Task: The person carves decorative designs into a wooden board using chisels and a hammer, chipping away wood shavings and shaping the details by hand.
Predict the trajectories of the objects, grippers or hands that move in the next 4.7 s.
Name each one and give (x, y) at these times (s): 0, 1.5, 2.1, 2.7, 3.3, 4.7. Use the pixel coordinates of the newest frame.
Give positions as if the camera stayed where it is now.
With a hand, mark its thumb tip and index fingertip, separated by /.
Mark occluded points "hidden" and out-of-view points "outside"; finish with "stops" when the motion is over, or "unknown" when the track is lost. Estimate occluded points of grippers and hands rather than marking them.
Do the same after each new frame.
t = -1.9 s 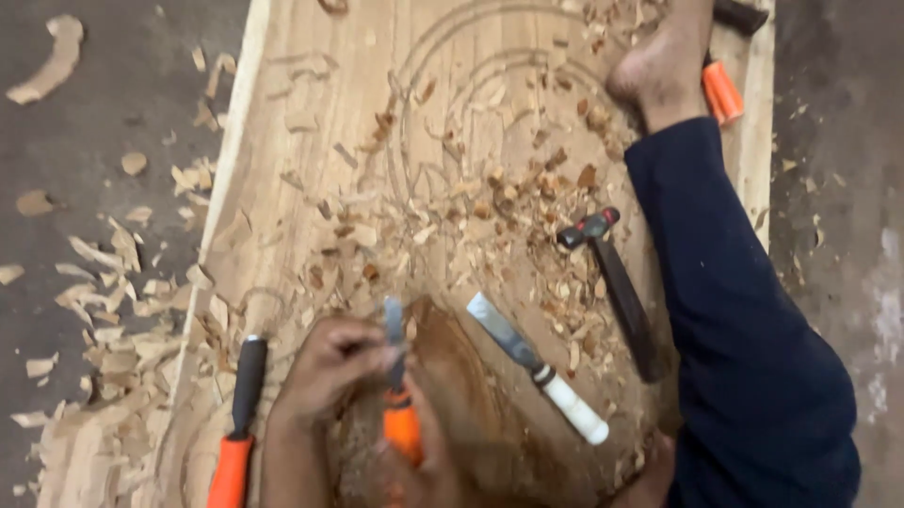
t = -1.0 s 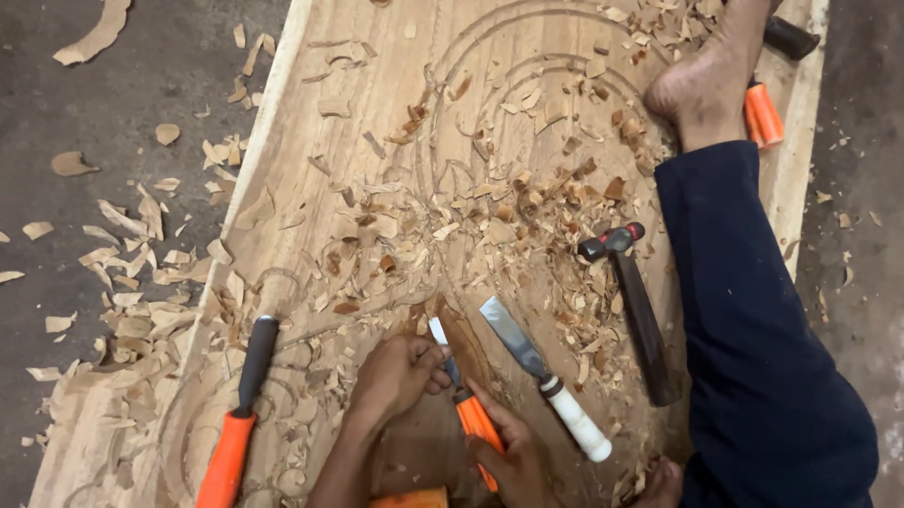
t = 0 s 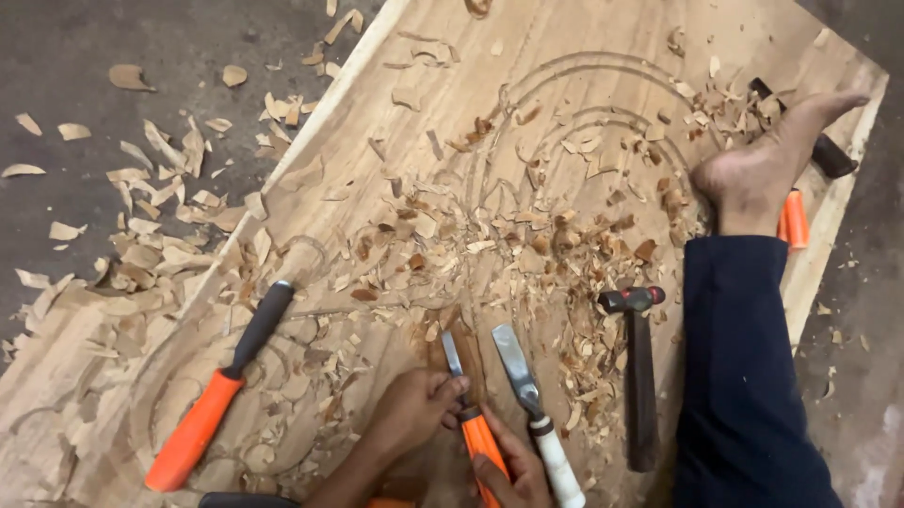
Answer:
narrow chisel with orange handle: (472, 418) (467, 404) (466, 410) (463, 408) (495, 411) (476, 413)
left hand: (465, 380)/(459, 402) (456, 358)/(456, 376) (448, 370)/(456, 381) (446, 363)/(456, 377) (480, 378)/(475, 391) (450, 368)/(453, 382)
right hand: (478, 456)/(483, 403) (470, 450)/(476, 402) (473, 451)/(476, 405) (462, 452)/(468, 401) (497, 450)/(507, 398) (496, 444)/(481, 401)

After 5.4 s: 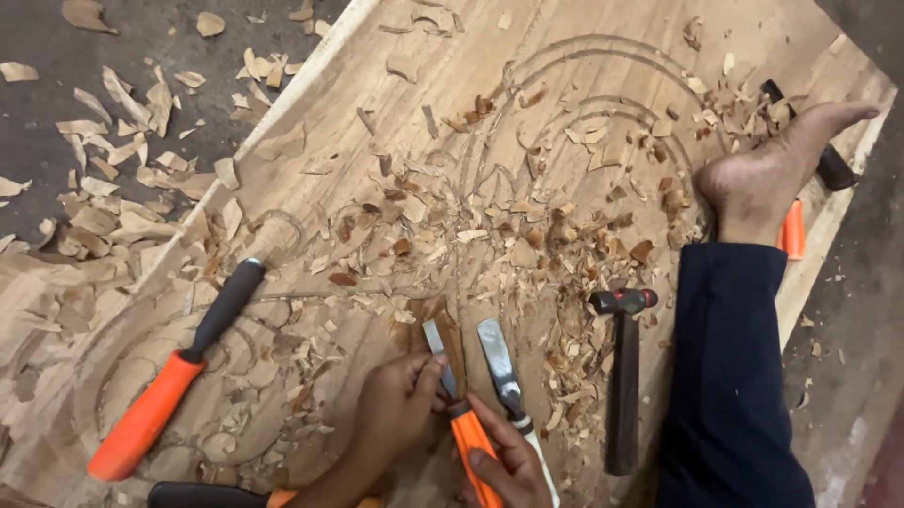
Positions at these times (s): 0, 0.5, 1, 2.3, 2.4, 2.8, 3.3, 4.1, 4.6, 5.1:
narrow chisel with orange handle: (460, 413) (446, 407) (447, 404) (449, 390) (452, 388) (473, 380) (508, 403) (618, 455) stops
left hand: (440, 361)/(445, 376) (431, 346)/(438, 358) (435, 343)/(442, 365) (436, 324)/(438, 348) (438, 323)/(442, 349) (446, 319)/(454, 344) (440, 362)/(449, 359) outside outside outside
right hand: (470, 458)/(468, 403) (443, 453)/(455, 387) (450, 450)/(460, 392) (449, 434)/(458, 374) (453, 427)/(461, 368) (481, 418)/(476, 366) (510, 448)/(518, 382) outside outside outside

